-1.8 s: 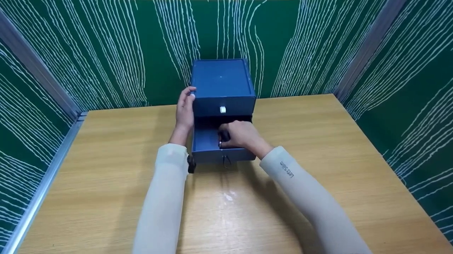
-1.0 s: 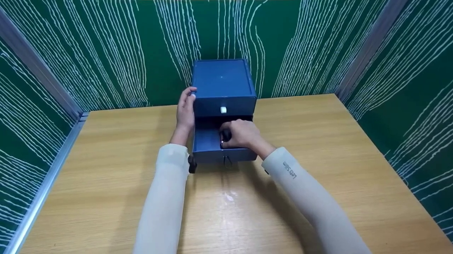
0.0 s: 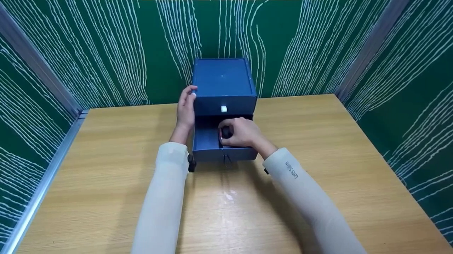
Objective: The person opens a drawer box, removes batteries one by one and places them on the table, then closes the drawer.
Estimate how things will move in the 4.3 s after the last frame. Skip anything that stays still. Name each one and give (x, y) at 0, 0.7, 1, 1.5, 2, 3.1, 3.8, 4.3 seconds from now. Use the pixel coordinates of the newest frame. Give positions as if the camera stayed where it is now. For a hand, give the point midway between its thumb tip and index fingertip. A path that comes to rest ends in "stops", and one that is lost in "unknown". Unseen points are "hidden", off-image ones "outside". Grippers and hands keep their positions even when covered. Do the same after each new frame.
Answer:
red battery: (219, 136) (220, 135) (220, 132) (221, 130) (224, 127) (240, 121) (249, 123) (253, 124)
right hand: (229, 133) (230, 133) (229, 131) (230, 128) (234, 126) (250, 121) (258, 122) (262, 124)

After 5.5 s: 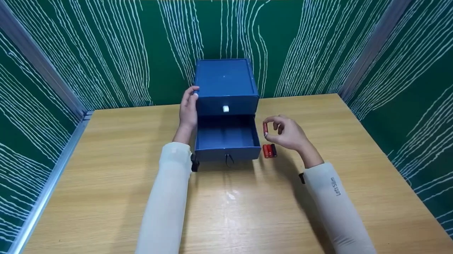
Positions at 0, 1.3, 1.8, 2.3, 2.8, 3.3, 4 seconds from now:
red battery: (265, 129) (274, 136) (278, 139) (280, 141) (280, 143) stops
right hand: (274, 128) (283, 136) (286, 139) (288, 140) (288, 143) stops

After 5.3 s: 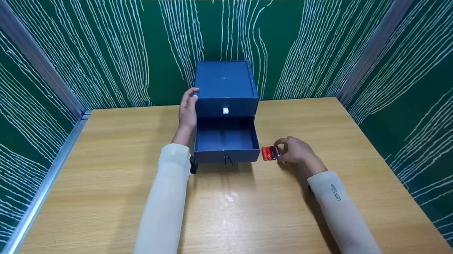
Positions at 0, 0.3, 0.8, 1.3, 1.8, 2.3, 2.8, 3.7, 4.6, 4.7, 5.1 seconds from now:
right hand: (285, 151) (284, 151) (284, 151) (283, 146) (285, 143) (285, 144) (284, 149) (277, 159) (258, 173) (255, 173) (244, 171)

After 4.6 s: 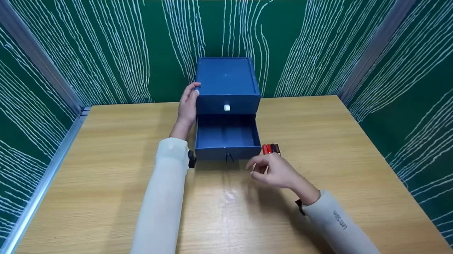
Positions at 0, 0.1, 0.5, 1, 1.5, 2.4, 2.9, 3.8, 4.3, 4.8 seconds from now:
blue drawer with black loop handle: (228, 154) (228, 154) (228, 154) (228, 154) (228, 153) (227, 150) (227, 146) (227, 136) (226, 131) (226, 125)
right hand: (259, 170) (256, 171) (246, 168) (241, 166) (238, 165) (237, 162) (238, 157) (238, 146) (238, 141) (238, 135)

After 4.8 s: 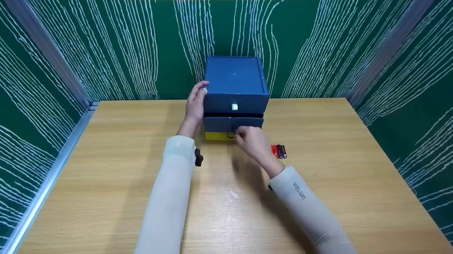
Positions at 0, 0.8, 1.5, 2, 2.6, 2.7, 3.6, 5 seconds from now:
right hand: (245, 134) (244, 130) (245, 125) (238, 141) stops

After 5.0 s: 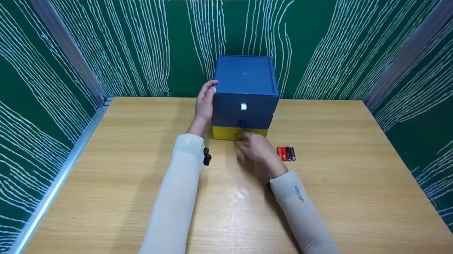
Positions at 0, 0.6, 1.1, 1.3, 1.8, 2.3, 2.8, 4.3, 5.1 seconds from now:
yellow drawer with black loop handle: (238, 133) (238, 133) (238, 135) (237, 138) (237, 139) (236, 139) (237, 142) (237, 151) (238, 156)
right hand: (249, 140) (249, 141) (250, 141) (249, 142) (249, 144) (247, 145) (248, 147) (250, 157) (249, 164)

